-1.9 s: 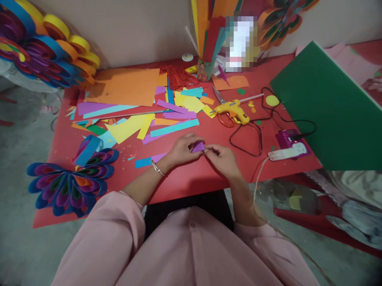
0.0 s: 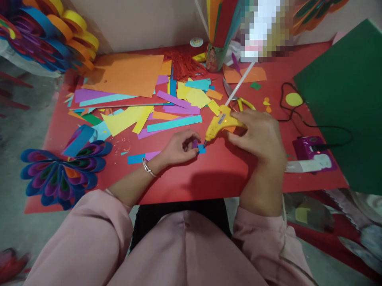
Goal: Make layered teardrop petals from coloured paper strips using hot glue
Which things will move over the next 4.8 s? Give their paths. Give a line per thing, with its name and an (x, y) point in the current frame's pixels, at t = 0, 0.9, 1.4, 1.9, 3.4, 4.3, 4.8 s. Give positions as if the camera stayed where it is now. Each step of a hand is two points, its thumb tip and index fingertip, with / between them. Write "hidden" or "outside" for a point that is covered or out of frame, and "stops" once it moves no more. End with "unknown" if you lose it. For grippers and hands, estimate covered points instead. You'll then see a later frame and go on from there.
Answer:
yellow hot glue gun: (224, 122) (226, 130) stops
right hand: (228, 131)/(226, 117) (230, 138)/(230, 127) (230, 138)/(230, 126) (231, 137)/(230, 128) (232, 136)/(229, 128) (232, 134)/(231, 125) (232, 136)/(229, 128)

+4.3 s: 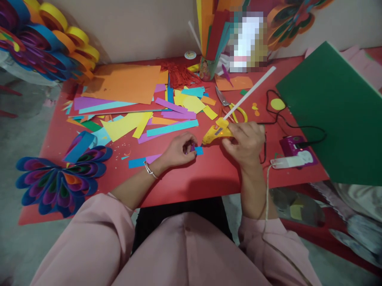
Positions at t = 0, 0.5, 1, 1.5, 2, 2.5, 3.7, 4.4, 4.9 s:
yellow hot glue gun: (221, 130) (221, 132) (221, 134) (220, 131) (220, 129) (221, 129) (238, 115) stops
left hand: (194, 154)/(195, 147) (194, 154)/(196, 147) (194, 154)/(195, 147) (194, 154)/(196, 147) (195, 153)/(196, 147) (195, 153)/(197, 147) (197, 152)/(201, 153) (199, 152)/(203, 151) (198, 151)/(203, 151)
right hand: (226, 136)/(225, 128) (226, 138)/(223, 130) (227, 137)/(225, 132) (226, 136)/(224, 129) (227, 136)/(224, 127) (227, 137)/(226, 126) (225, 134)/(226, 124) (207, 158)/(200, 153) (206, 158)/(200, 150)

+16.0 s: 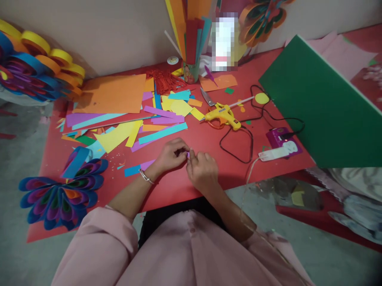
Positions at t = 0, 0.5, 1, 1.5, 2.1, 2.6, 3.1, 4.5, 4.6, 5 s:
layered purple and blue paper strips: (158, 163) (158, 164) (158, 163) (158, 162) (159, 162) (158, 163) (161, 162) (158, 155) stops
left hand: (185, 153)/(189, 154) (185, 153)/(189, 154) (185, 153)/(189, 153) (183, 153)/(186, 155) (183, 153)/(187, 155) (184, 154)/(186, 157) (196, 180)/(200, 183) (189, 159)/(184, 150) (188, 158)/(184, 151) (186, 155)/(183, 153)
right hand: (189, 159)/(190, 150) (189, 159)/(190, 150) (190, 159)/(190, 150) (189, 159)/(190, 149) (191, 160)/(190, 152) (196, 161)/(191, 154) (205, 157)/(207, 148) (201, 149)/(198, 137) (201, 149)/(199, 137) (205, 151)/(204, 141)

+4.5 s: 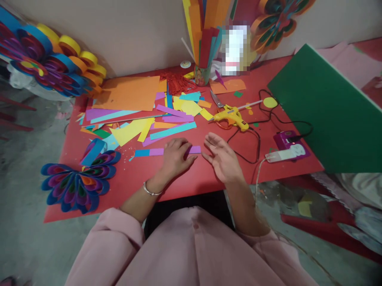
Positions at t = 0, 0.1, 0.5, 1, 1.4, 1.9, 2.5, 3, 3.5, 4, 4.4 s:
left hand: (197, 156)/(192, 148) (196, 155)/(192, 148) (195, 152)/(191, 150) (196, 154)/(190, 149) (190, 148)/(190, 149) (186, 146)/(188, 146) (192, 151)/(197, 147) (195, 153)/(195, 145) (192, 151)/(193, 146) stops
right hand: (210, 146)/(207, 135) (210, 146)/(208, 135) (214, 148)/(213, 139) (213, 144)/(213, 136) (212, 147)/(212, 139) (207, 153)/(201, 148) (208, 144)/(204, 140) (206, 149)/(203, 139) (230, 122)/(232, 114) (220, 118)/(217, 115) (204, 156)/(197, 151)

